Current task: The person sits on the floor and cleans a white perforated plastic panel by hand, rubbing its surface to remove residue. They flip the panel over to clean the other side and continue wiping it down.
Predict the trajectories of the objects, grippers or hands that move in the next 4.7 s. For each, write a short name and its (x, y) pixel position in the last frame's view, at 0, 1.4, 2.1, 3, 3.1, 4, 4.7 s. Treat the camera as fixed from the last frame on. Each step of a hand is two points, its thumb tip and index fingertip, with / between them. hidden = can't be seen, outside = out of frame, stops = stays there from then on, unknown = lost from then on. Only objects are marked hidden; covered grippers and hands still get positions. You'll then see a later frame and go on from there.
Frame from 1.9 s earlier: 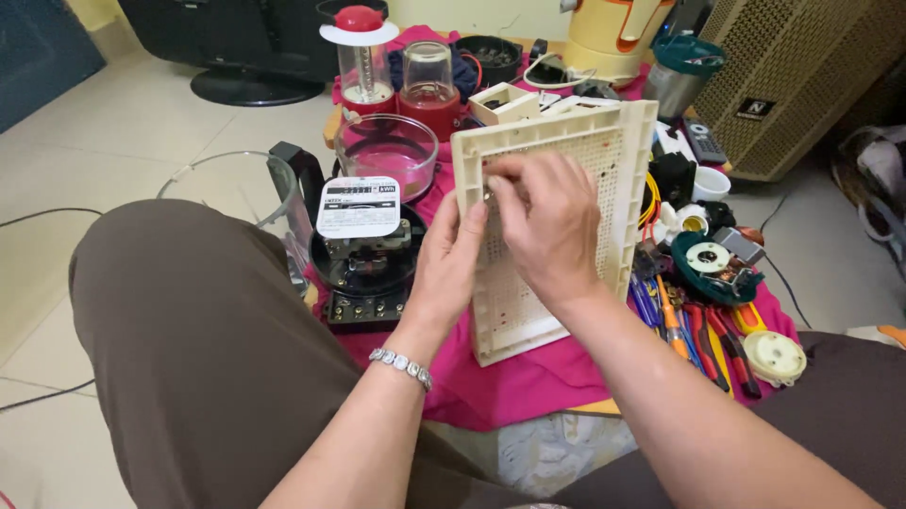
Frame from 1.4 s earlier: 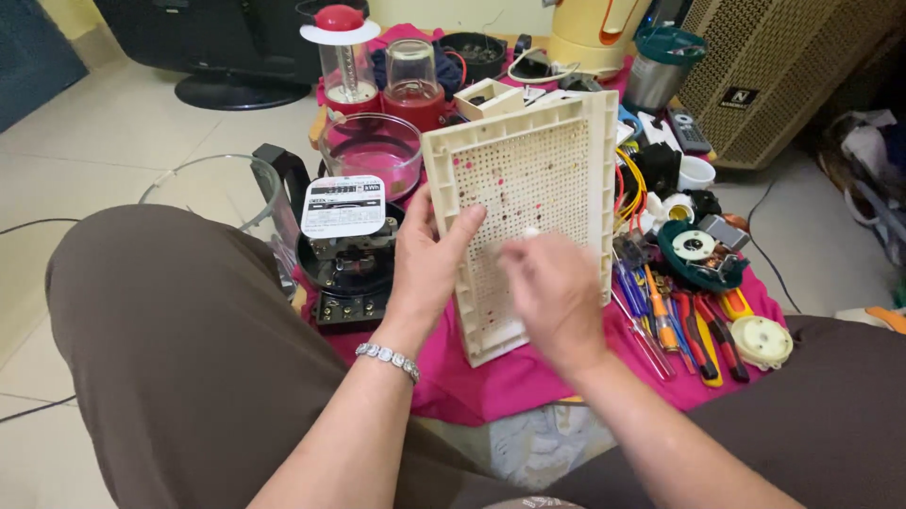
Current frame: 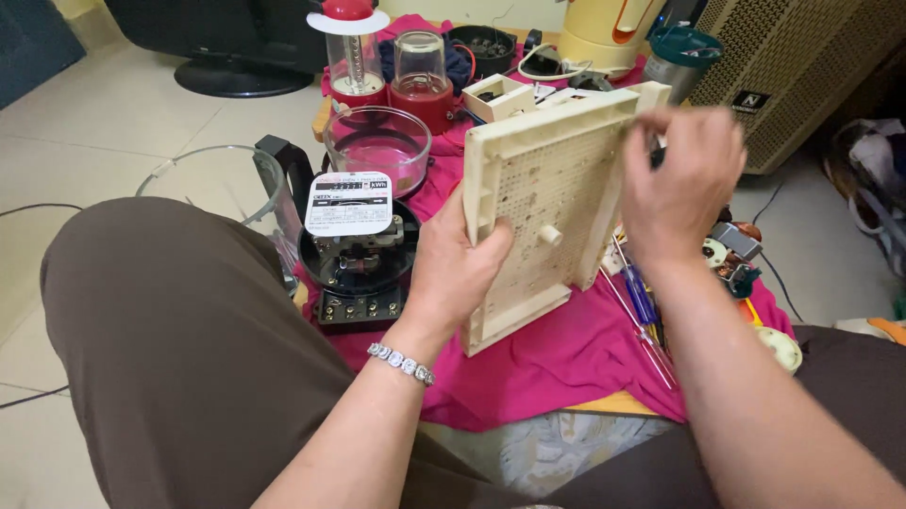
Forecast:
left hand: (501, 227)/(500, 195) (493, 219)/(484, 196) (500, 210)/(491, 186) (508, 218)/(491, 187) (508, 217)/(493, 186) (501, 205)/(486, 177) (498, 200)/(477, 170)
right hand: (643, 121)/(643, 124) (662, 85)/(667, 91) (678, 108)/(683, 107) (632, 190)/(641, 183) (627, 196)/(638, 183) (626, 230)/(631, 220) (615, 258)/(616, 248)

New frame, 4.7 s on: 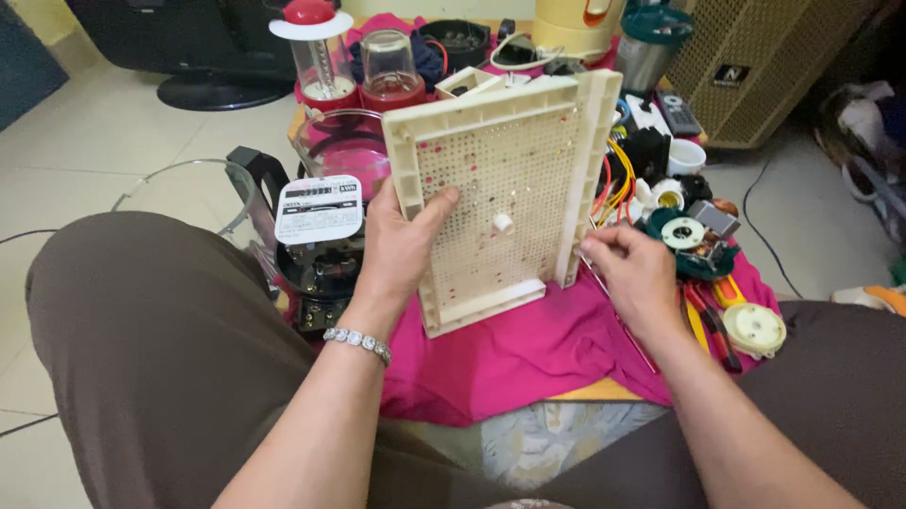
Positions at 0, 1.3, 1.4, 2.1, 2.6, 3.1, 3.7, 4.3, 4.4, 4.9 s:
left hand: (462, 198)/(440, 171) (461, 202)/(442, 177) (460, 204)/(441, 179) (463, 202)/(446, 177) (465, 204)/(447, 178) (460, 203)/(441, 177) (463, 206)/(444, 182) (463, 209)/(446, 185) stops
right hand: (589, 248)/(590, 237) (594, 192)/(604, 178) (606, 142)/(614, 126) (601, 188)/(605, 176) (612, 117)/(618, 105) (583, 227)/(592, 221) (578, 248)/(580, 243) (576, 251)/(575, 243) (586, 250)/(596, 239) (581, 235)/(587, 235)

